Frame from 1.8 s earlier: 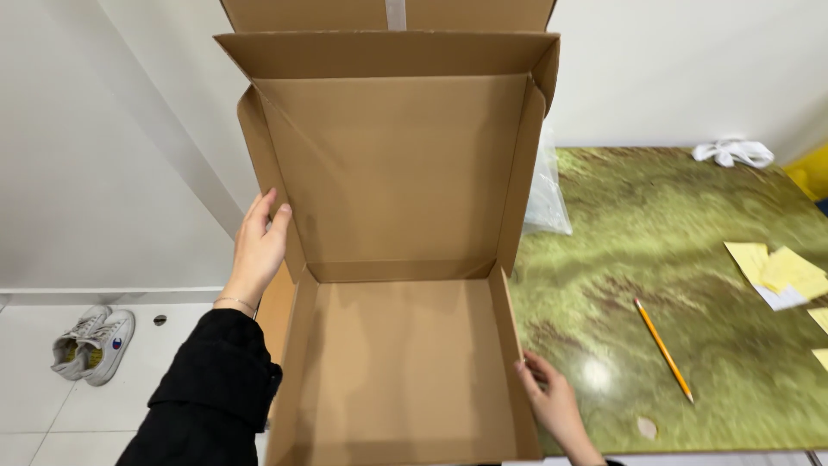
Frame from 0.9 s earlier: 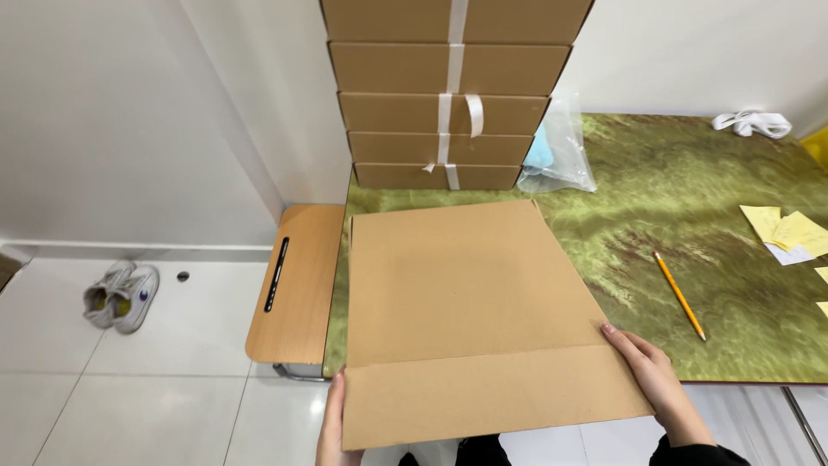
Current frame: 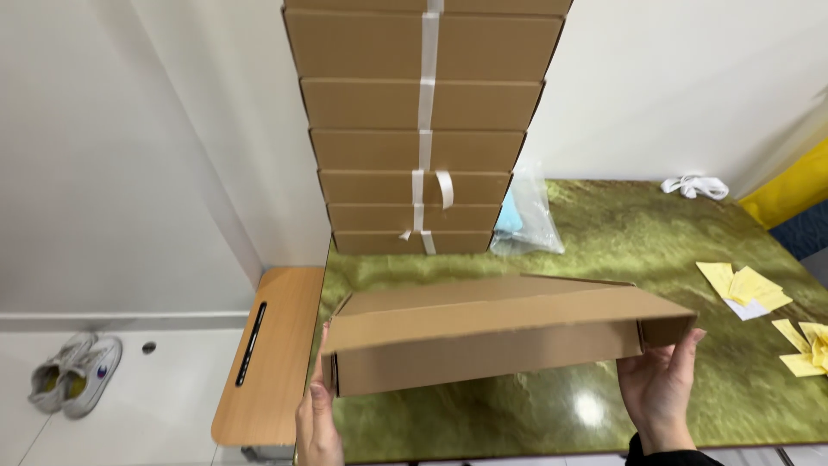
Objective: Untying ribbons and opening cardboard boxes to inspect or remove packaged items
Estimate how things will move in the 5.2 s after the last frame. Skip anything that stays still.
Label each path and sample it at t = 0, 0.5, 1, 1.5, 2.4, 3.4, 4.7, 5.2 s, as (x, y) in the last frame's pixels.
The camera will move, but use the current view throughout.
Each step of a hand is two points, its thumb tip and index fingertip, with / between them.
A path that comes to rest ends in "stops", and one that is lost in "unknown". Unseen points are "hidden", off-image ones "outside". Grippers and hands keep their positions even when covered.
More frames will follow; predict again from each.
brown cardboard mailer box: (498, 337) (454, 262) (429, 258) (443, 283) (538, 361) (619, 225) (607, 204) (607, 204)
left hand: (309, 386)/(322, 332) (321, 272)/(329, 269) (288, 197)/(298, 185) (317, 292)/(296, 255) (408, 398)/(401, 367) (605, 269)/(580, 262) (372, 191)/(373, 181) outside
right hand: (701, 332)/(644, 300) (591, 230)/(582, 229) (561, 211)/(558, 199) (587, 259)/(586, 237) (673, 421)/(647, 421) (641, 255)/(651, 279) (580, 147)/(578, 128) outside

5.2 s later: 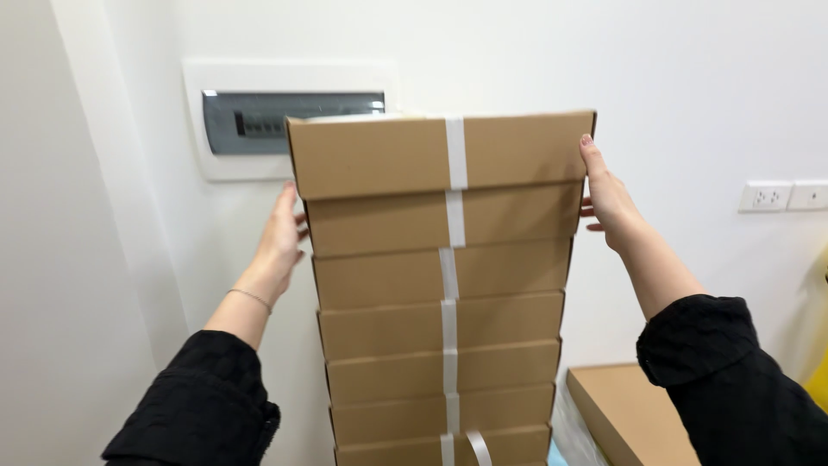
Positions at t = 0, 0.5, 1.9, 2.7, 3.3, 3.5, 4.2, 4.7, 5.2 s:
brown cardboard mailer box: (440, 154) (446, 150) outside outside stops
left hand: (292, 174)/(294, 191) (322, 111)/(321, 130) outside outside outside outside outside outside outside
right hand: (577, 132)/(585, 172) (581, 84)/(594, 125) outside outside outside outside outside outside outside

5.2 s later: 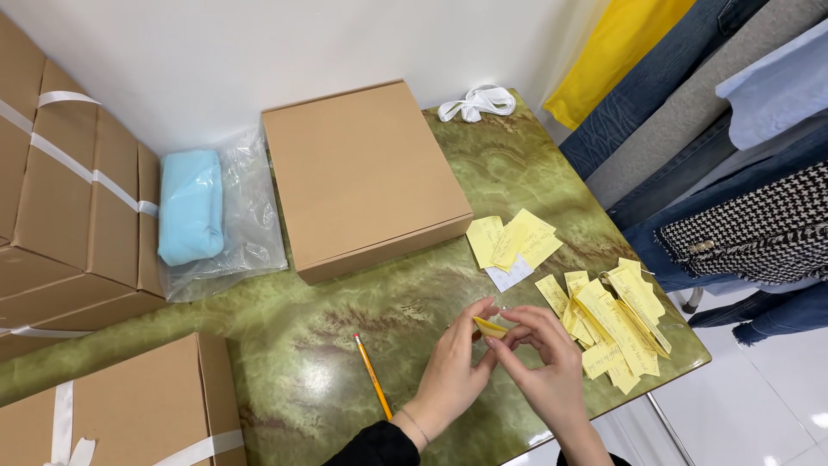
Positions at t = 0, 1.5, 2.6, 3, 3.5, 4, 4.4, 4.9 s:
white ribbon: (71, 440) (71, 440) outside outside outside outside outside outside
left hand: (496, 348)/(492, 303) (235, 430)/(233, 407) outside outside (170, 426)/(182, 425) outside outside outside
right hand: (492, 341)/(499, 317) (491, 274)/(492, 272) (209, 373)/(216, 365) (203, 450)/(203, 410) (193, 455)/(194, 419) (201, 444)/(208, 407) (196, 448)/(203, 411) (200, 446)/(205, 413)

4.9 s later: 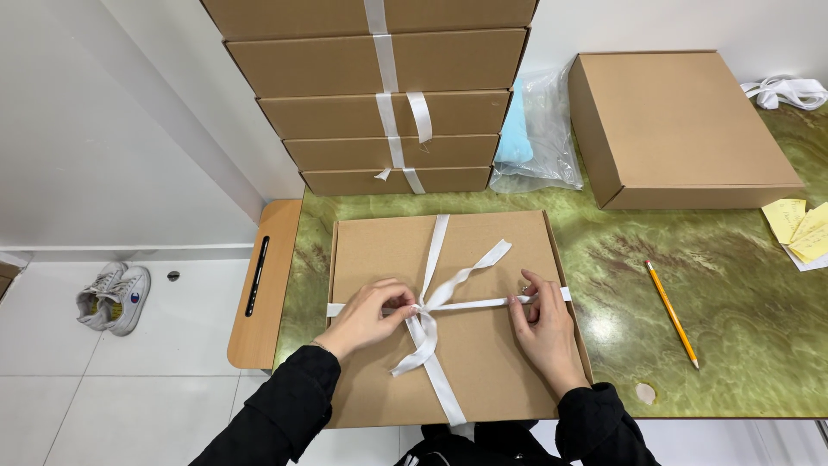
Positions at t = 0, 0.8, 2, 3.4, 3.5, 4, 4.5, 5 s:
white ribbon: (427, 311) (428, 302) (553, 288) outside outside outside (448, 67) (579, 179)
left hand: (412, 313)/(410, 311) (442, 343)/(423, 329) (233, 376)/(213, 368) outside outside outside outside (681, 137)/(694, 68)
right hand: (513, 299)/(524, 275) (440, 273)/(437, 261) (599, 190)/(612, 192) outside outside (512, 52)/(404, 208) (730, 67)/(697, 121) outside/(571, 3)

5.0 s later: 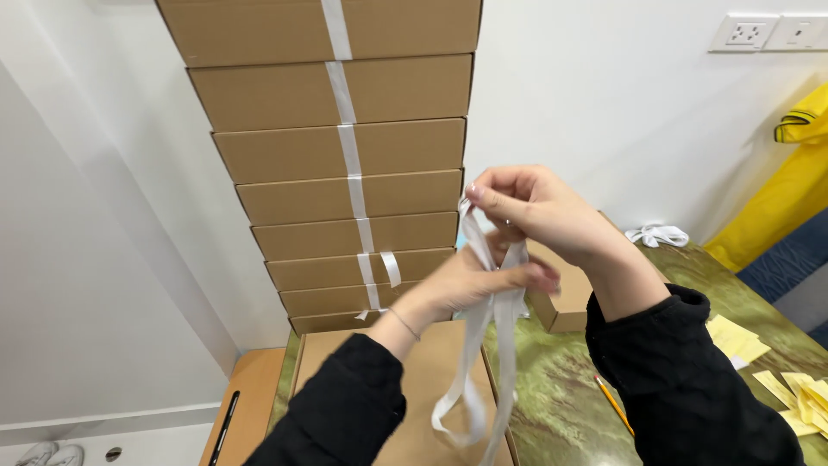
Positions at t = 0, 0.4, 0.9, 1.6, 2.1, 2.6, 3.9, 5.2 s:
brown cardboard mailer box: (414, 395) (414, 395) (414, 395) (414, 395) (414, 395) (414, 395) (414, 395) outside
white ribbon: (485, 304) (540, 284) (667, 351) (715, 313) (688, 222) (659, 251) stops
left hand: (542, 277)/(547, 238) (514, 274)/(492, 306) (729, 328)/(703, 351) (709, 319)/(709, 332) (644, 301)/(642, 297) (611, 326)/(614, 320) (298, 456)/(290, 440) outside
right hand: (468, 192)/(467, 215) (692, 237)/(705, 242) (589, 384)/(591, 347) (754, 259)/(730, 273) (675, 210)/(679, 212) (636, 251)/(640, 241) (554, 404)/(545, 403) (468, 405)/(463, 422)

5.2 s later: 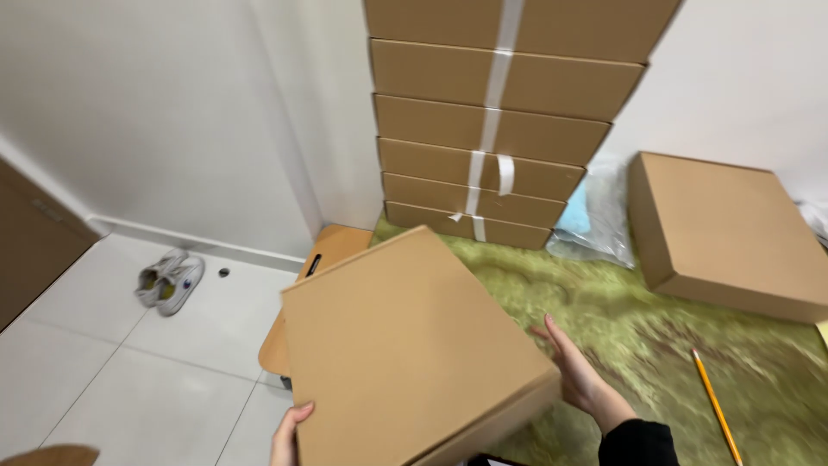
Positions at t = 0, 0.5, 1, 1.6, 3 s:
brown cardboard mailer box: (414, 356) (470, 361) (481, 344) (468, 341) (461, 317)
blue cloth in clear plastic bag: hidden hidden hidden (458, 344) (445, 374)
left hand: (312, 405)/(323, 396) (345, 353)/(374, 360) (378, 374)/(358, 352) (347, 303)/(340, 275) (425, 248)/(397, 236)
right hand: (544, 321)/(528, 335) (602, 354)/(579, 360) (532, 418)/(536, 436) (552, 330)/(546, 301) (488, 305)/(512, 315)

